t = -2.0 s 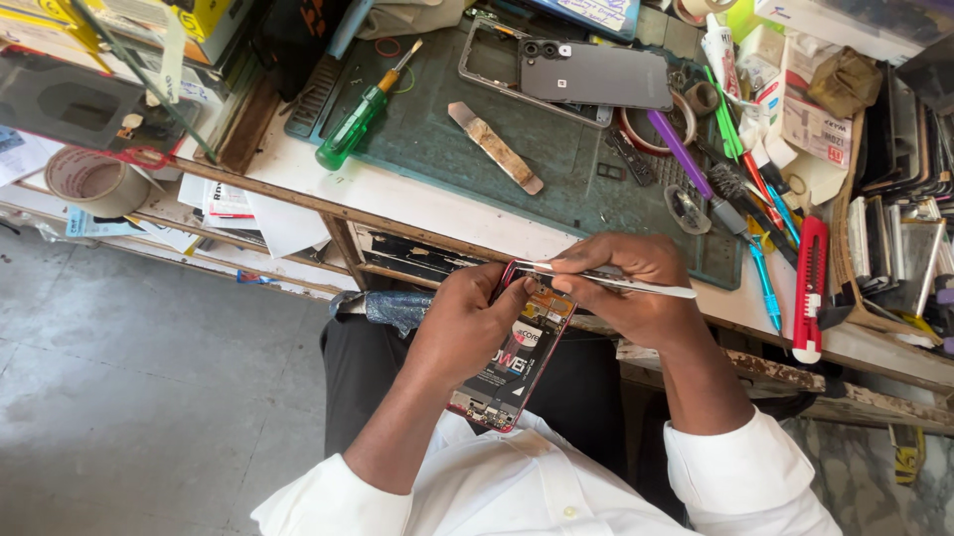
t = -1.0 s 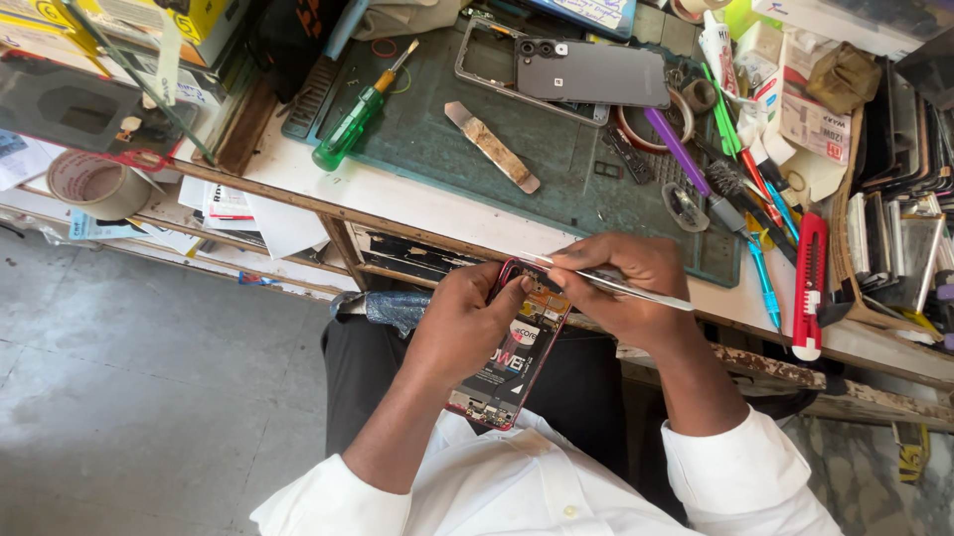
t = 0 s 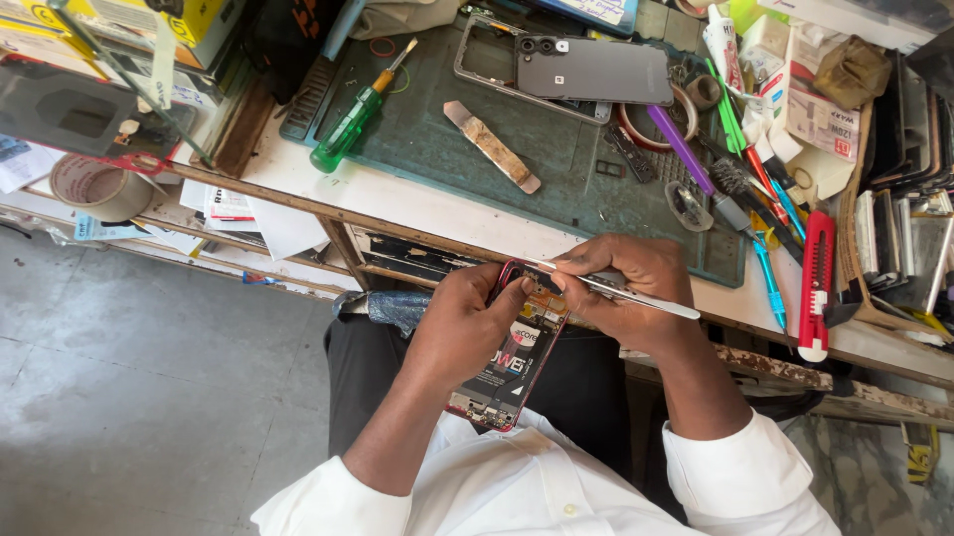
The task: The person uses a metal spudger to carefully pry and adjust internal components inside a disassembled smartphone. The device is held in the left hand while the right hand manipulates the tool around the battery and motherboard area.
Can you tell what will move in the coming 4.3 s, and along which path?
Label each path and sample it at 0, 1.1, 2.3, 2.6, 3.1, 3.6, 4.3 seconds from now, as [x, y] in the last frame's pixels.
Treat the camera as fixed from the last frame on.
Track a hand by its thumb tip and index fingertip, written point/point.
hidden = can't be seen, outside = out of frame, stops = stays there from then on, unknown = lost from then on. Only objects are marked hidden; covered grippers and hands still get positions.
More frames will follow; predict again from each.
opened red smartphone: [511, 350] [510, 349] [510, 348] [511, 347] [507, 366] [506, 389] [500, 410]
metal tweezers: [614, 290] [597, 290] [597, 281] [599, 277] [596, 278] [591, 346] [617, 379]
left hand: [533, 281]/[536, 296] [528, 280]/[531, 304] [528, 281]/[536, 294] [528, 282]/[528, 302] [536, 310]/[520, 319] [544, 347]/[528, 345] [541, 364]/[521, 365]
right hand: [559, 280]/[565, 269] [544, 282]/[554, 269] [545, 275]/[556, 264] [551, 277]/[555, 265] [538, 301]/[535, 278] [568, 340]/[549, 321] [594, 379]/[590, 365]

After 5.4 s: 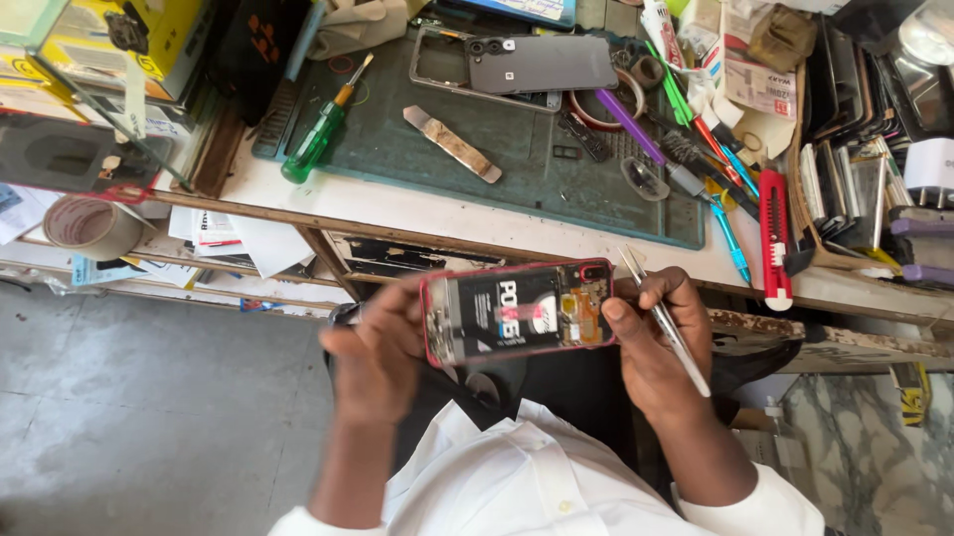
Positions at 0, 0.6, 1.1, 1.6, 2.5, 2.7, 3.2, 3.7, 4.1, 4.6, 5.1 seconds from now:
opened red smartphone: [519, 311] [494, 287] [487, 282] [479, 269] [472, 284] [472, 284] [470, 285] [469, 279] stops
metal tweezers: [665, 322] [621, 328] [611, 319] [661, 291] [647, 301] [638, 302] [631, 300] [645, 289] [647, 287] [639, 291] [638, 295]
left hand: [337, 344]/[436, 283] [510, 296]/[522, 290] [516, 279]/[517, 278] [504, 260]/[505, 258] [498, 278]/[499, 269] [498, 280]/[499, 271] [501, 279]/[505, 276] [499, 272]/[500, 268] stops
right hand: [614, 308]/[645, 300] [570, 311]/[598, 302] [564, 313]/[583, 297] [637, 262]/[635, 228] [598, 287]/[600, 273] [589, 288]/[598, 278] [583, 290]/[585, 274] [596, 282]/[596, 270] [600, 280]/[601, 269] [590, 278]/[594, 269] [589, 279]/[600, 272]

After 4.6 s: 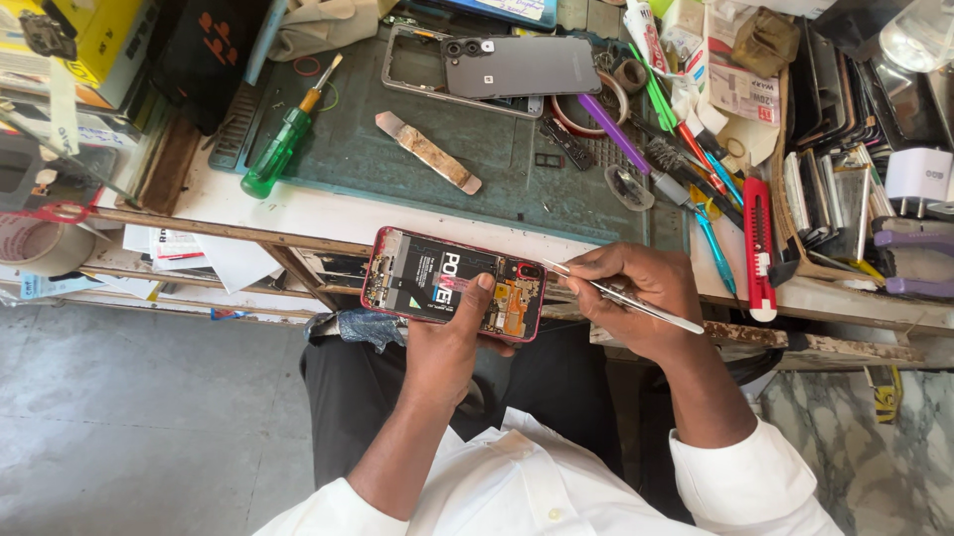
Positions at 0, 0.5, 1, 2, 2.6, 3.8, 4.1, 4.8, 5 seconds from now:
metal tweezers: [623, 298] [622, 303] [593, 329] [624, 277] [594, 262] [646, 286] [638, 293] stops
right hand: [574, 285]/[578, 276] [573, 286]/[584, 280] [551, 300]/[570, 300] [582, 278]/[583, 244] [548, 273]/[541, 253] [593, 280]/[583, 261] [579, 285]/[576, 270] stops

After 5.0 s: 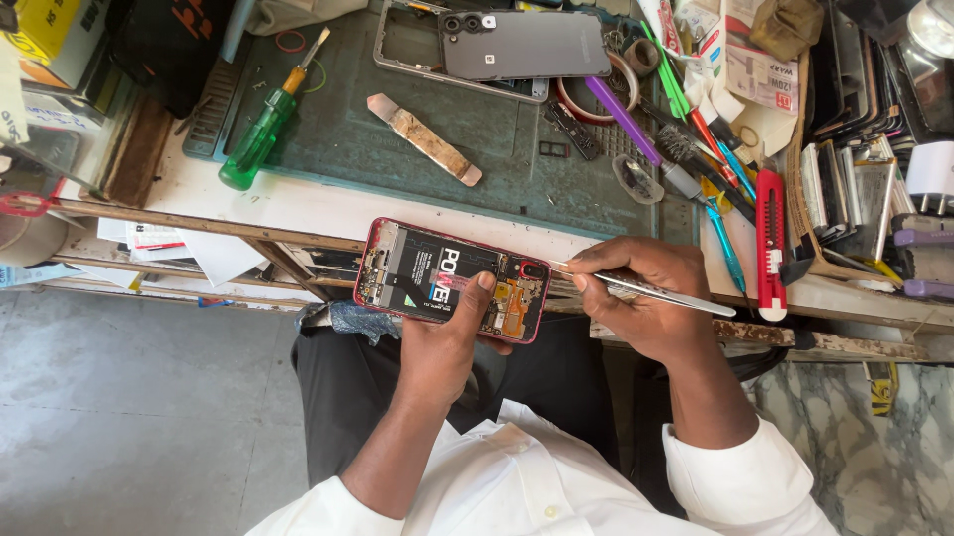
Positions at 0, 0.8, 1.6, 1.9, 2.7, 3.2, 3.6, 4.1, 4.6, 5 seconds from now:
metal tweezers: [642, 289] [626, 290] [620, 298] [638, 296] [628, 299] [631, 298] [630, 299] stops

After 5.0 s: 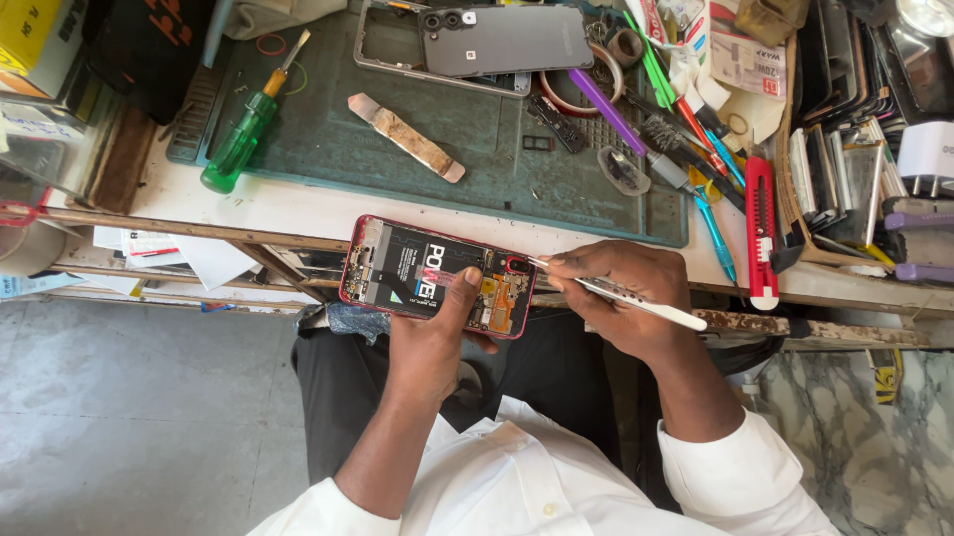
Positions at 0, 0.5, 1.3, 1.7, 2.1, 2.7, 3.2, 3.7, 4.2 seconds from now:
metal tweezers: [617, 293] [634, 284] [632, 272] [609, 316] [613, 310] [612, 297] [593, 298] [620, 272] [639, 269]
right hand: [561, 282]/[561, 268] [564, 280]/[570, 260] [560, 270]/[566, 258] [546, 287]/[560, 276] [552, 281]/[562, 270] [547, 279]/[556, 265] [524, 279]/[540, 262] [550, 270]/[557, 242] [575, 260]/[568, 238]

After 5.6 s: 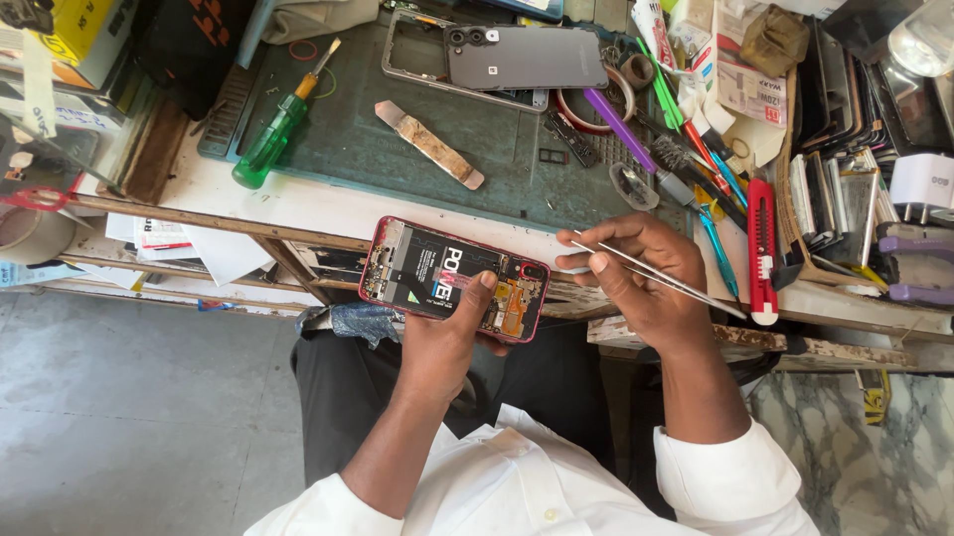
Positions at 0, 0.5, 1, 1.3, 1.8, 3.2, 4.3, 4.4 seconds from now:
metal tweezers: [656, 277] [670, 274] [690, 273] [685, 275] [680, 269] [624, 298] [622, 304] [621, 308]
right hand: [596, 258]/[590, 238] [585, 260]/[600, 240] [591, 243]/[612, 235] [588, 239]/[601, 227] [631, 218]/[599, 218] [570, 290]/[575, 276] stops

